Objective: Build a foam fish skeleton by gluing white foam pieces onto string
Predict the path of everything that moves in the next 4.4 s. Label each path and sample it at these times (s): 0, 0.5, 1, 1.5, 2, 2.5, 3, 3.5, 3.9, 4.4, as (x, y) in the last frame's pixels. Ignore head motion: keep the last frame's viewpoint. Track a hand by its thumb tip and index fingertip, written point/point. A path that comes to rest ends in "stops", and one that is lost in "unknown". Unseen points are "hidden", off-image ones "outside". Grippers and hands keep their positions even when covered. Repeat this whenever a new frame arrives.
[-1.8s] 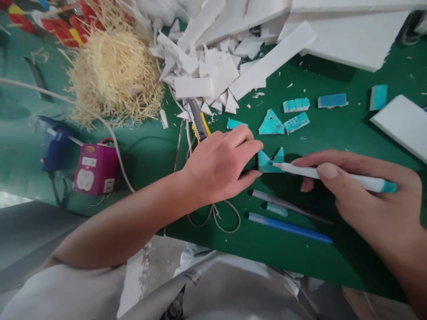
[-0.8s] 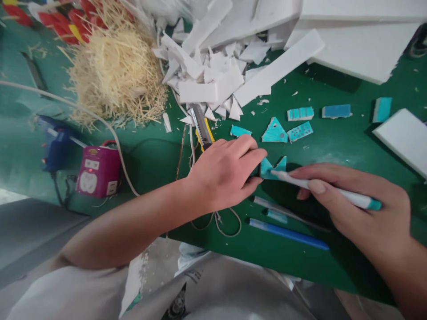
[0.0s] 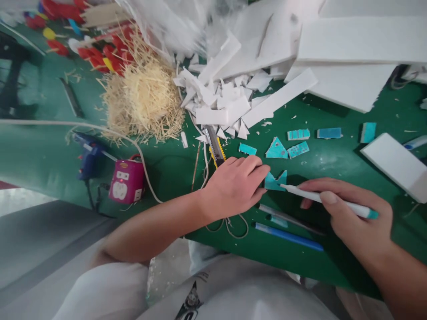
white marker with teal end: (330, 201) (330, 194) (335, 196) (332, 194) (328, 197) (319, 196) (325, 196) (318, 197) (321, 201) (318, 195)
right hand: (311, 189)/(298, 191) (317, 177)/(299, 184) (327, 180)/(302, 185) (303, 183)/(302, 183) (305, 183)/(298, 184) (297, 185)/(291, 184) (303, 182)/(295, 184) (297, 186)/(289, 188) (296, 185)/(290, 189) (297, 184)/(291, 184)

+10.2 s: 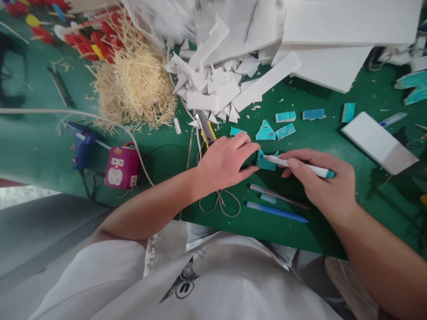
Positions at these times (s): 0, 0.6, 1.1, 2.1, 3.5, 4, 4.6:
white marker with teal end: (299, 166) (319, 166) (319, 165) (315, 165) (313, 164) (312, 166) (310, 163)
left hand: (253, 164)/(255, 149) (251, 165)/(254, 153) (254, 165)/(262, 145) (242, 166)/(261, 147) (251, 163)/(253, 149) stops
right hand: (286, 161)/(280, 164) (305, 150)/(297, 158) (304, 151)/(296, 157) (300, 152)/(292, 159) (297, 155)/(291, 161) (299, 155)/(291, 161) (295, 152)/(289, 156)

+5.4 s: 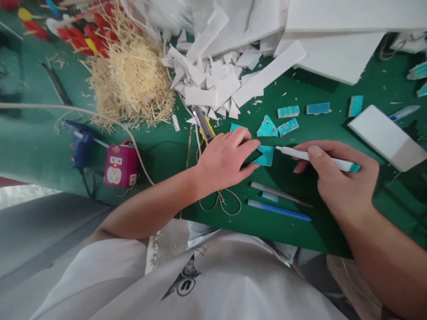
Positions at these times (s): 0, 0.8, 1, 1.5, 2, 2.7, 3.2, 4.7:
white marker with teal end: (318, 158) (319, 160) (319, 158) (315, 161) (315, 159) (312, 169) (314, 159) (310, 160)
right hand: (304, 144)/(295, 152) (304, 143)/(295, 153) (305, 145)/(296, 153) (300, 150)/(292, 156) (298, 149)/(293, 152) (294, 155)/(289, 163) (297, 149)/(293, 152) (294, 152)/(289, 154)

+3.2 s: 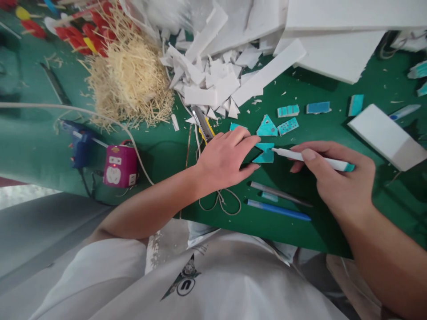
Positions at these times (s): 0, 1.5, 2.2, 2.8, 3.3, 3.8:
left hand: (252, 161)/(256, 141) (254, 161)/(252, 147) (253, 160)/(254, 147) (254, 160)/(253, 146) (255, 161)/(254, 147) (259, 165)/(255, 143)
right hand: (297, 149)/(293, 151) (294, 151)/(289, 154) (293, 153)/(288, 159) (293, 151)/(288, 157) (292, 151)/(287, 153) (304, 148)/(296, 154)

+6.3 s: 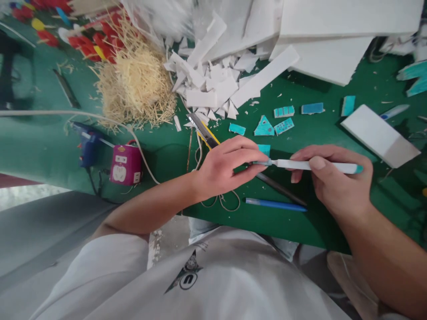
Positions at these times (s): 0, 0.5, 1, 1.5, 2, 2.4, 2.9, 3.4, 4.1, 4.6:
white marker with teal end: (318, 166) (312, 180) (310, 187) (267, 195) stops
translucent teal marker cap: (264, 163) (259, 172) (262, 182) (240, 189) stops
white rectangular foam slab: (380, 135) (380, 135) (380, 135) (397, 123) (384, 156) (406, 176) stops
teal triangular foam head piece: (264, 127) (264, 127) (264, 127) (264, 127) (264, 127) (264, 127) (264, 127) (263, 129) (285, 136) (285, 151)
yellow utility knife: (206, 132) (206, 132) (206, 132) (206, 132) (206, 132) (202, 138) (198, 128) (192, 122) stops
left hand: (263, 164)/(265, 162) (270, 179)/(268, 175) (275, 191)/(275, 192) (245, 193)/(243, 193) (247, 192)/(249, 192) (233, 162)/(237, 151) (217, 156)/(231, 141) (238, 139)/(234, 119) (240, 139)/(239, 120) (244, 136)/(246, 119)
right hand: (306, 160)/(296, 160) (298, 187)/(289, 175) (387, 140)/(341, 129) (368, 124)/(391, 101) (360, 153)/(380, 138) (312, 155)/(318, 135) (296, 143)/(296, 120) (270, 138)/(253, 119) (284, 143)/(277, 130) (298, 149)/(284, 138)

